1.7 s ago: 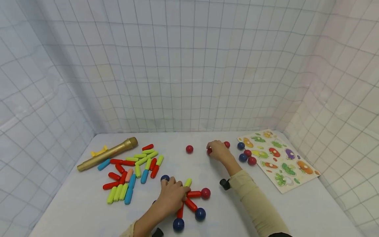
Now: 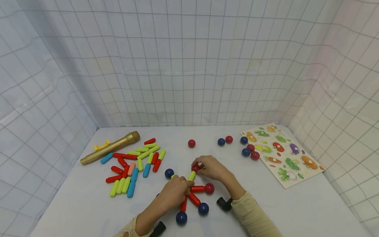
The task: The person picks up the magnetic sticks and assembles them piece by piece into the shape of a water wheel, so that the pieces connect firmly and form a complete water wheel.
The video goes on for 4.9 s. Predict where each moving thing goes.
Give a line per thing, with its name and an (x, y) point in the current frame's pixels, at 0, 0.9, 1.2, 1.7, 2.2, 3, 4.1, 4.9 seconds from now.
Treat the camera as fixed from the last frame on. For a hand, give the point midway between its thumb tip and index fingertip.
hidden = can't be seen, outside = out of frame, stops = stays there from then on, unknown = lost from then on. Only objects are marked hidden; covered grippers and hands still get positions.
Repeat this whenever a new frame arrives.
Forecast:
magnetic stick-and-ball wheel: (186, 191) (185, 189) (185, 190) (190, 191) (194, 189) (197, 188) stops
red magnetic ball: (210, 188) hidden hidden (213, 183) (211, 173) (209, 169) (208, 168) (211, 168)
red magnetic ball: (195, 169) (195, 169) (195, 170) (193, 169) (188, 168) (186, 168) (184, 169) (187, 166)
red magnetic stick: (157, 166) (157, 166) (157, 166) hidden hidden (160, 166) (178, 182) (182, 175)
left hand: (185, 191) (165, 173) (146, 166) (154, 177) (154, 173) (158, 168) (176, 179) (153, 158)
right hand: (189, 170) (183, 192) (179, 193) (182, 192) (188, 192) (190, 188) (190, 189) (193, 187)

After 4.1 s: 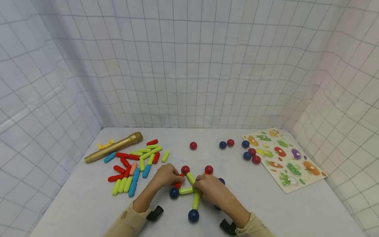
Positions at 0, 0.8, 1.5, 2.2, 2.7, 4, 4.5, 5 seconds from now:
red magnetic ball: (208, 170) (212, 170) hidden hidden hidden (218, 206) (217, 207) (212, 211)
red magnetic ball: (185, 170) (189, 167) (207, 165) (210, 166) (210, 169) hidden hidden hidden
red magnetic stick: (179, 182) (183, 176) (198, 167) (200, 166) (200, 168) (206, 169) (207, 169) hidden
red magnetic stick: (156, 158) (157, 162) (157, 165) (179, 176) (179, 178) (189, 170) (190, 169) (199, 167)
blue magnetic stick: (146, 171) (146, 171) (146, 171) (146, 171) (146, 171) hidden hidden (177, 177)
left hand: (176, 180) (155, 158) (151, 169) (176, 176) (176, 178) (143, 167) (145, 169) (174, 175)

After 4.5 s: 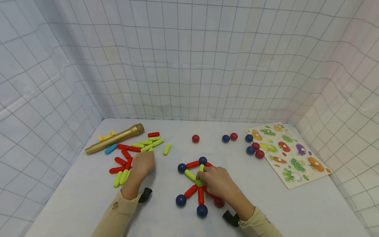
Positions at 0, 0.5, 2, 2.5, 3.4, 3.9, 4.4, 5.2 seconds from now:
red magnetic ball: (219, 202) (214, 207) (209, 212) (207, 212) (194, 211) (193, 210) (192, 205) (186, 207)
red magnetic stick: (210, 165) hidden hidden hidden hidden hidden hidden (217, 199)
red magnetic stick: (192, 165) (202, 162) (199, 165) (202, 164) (210, 166) (211, 165) (215, 165) hidden
blue magnetic stick: hidden (180, 174) (182, 173) (184, 170) (194, 165) (195, 164) (200, 162) (198, 163)
blue magnetic stick: (138, 167) (138, 167) (138, 167) hidden hidden (173, 173) (182, 177) (182, 173)
left hand: (146, 163) (176, 170) (173, 168) (134, 162) (139, 152) (169, 170) (179, 174) (177, 170)

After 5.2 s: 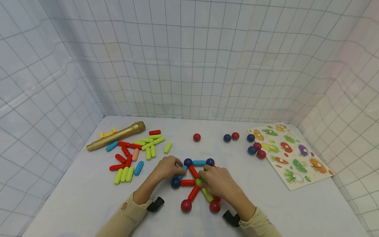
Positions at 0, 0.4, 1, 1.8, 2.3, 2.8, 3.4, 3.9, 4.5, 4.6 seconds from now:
red magnetic ball: (186, 206) (187, 206) (179, 193) (179, 184) (177, 185) (177, 181) (181, 172) stops
red magnetic ball: (215, 207) (215, 207) (203, 209) (196, 207) (192, 207) (188, 204) (185, 196) stops
red magnetic stick: (217, 199) (218, 198) (214, 201) (209, 204) (206, 205) (202, 204) (197, 202) stops
blue magnetic stick: (199, 163) (199, 163) (210, 164) (215, 164) (214, 165) hidden hidden hidden hidden hidden
blue magnetic stick: (182, 172) (182, 172) (190, 165) (198, 162) (198, 162) (199, 161) (208, 162) stops
lime green magnetic stick: (149, 154) (149, 154) (163, 161) (181, 171) (183, 173) (182, 171) (191, 165) stops

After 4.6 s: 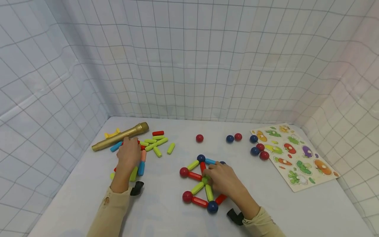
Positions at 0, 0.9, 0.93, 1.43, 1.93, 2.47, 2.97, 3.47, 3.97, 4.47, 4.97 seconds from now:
red magnetic ball: (187, 197) (188, 192) (188, 193) (188, 192) (188, 192) (186, 191) (182, 192) (179, 194) (183, 197) stops
red magnetic stick: (200, 202) (199, 199) (199, 199) (199, 200) (199, 200) (197, 199) (193, 198) (190, 200) (196, 201) stops
red magnetic stick: (221, 199) (222, 198) (221, 199) (221, 199) (221, 199) (219, 199) (215, 199) (213, 199) (217, 197) stops
red magnetic stick: hidden (180, 171) (181, 172) (187, 181) (188, 181) (186, 180) (183, 181) (179, 181) (181, 183) stops
pink magnetic stick: (143, 155) (143, 155) (143, 155) (143, 155) (143, 155) (143, 155) (143, 155) (151, 155) (159, 154) (166, 154) (158, 151)
left hand: (133, 144) (176, 166) (177, 168) (182, 178) (182, 179) (181, 179) (176, 179) (146, 156) (138, 152) (160, 154) (153, 150)
right hand: (201, 180) (203, 179) (203, 179) (203, 180) (203, 179) (201, 179) (201, 181) (207, 188) (210, 186) stops

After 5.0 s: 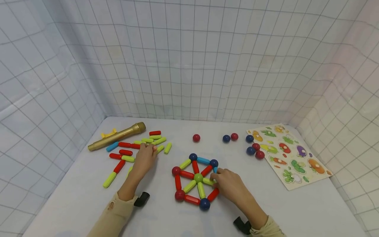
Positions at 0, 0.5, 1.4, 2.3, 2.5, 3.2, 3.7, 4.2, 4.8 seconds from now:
pink magnetic stick: (155, 150) (185, 159) (199, 172) (200, 172) (199, 172) (199, 173) hidden hidden hidden
red magnetic ball: (196, 138) (196, 138) (196, 138) (196, 143) (199, 146) (199, 166) stops
lime green magnetic stick: (130, 174) (130, 174) (130, 174) (130, 174) (130, 174) (130, 174) (130, 174) (135, 172) (183, 155)
left hand: (150, 149) (182, 162) (195, 178) (195, 178) (195, 177) (195, 177) (162, 164) (134, 170) (177, 155)
right hand: (206, 184) (206, 184) (206, 173) (189, 145) (191, 148) (194, 167) stops

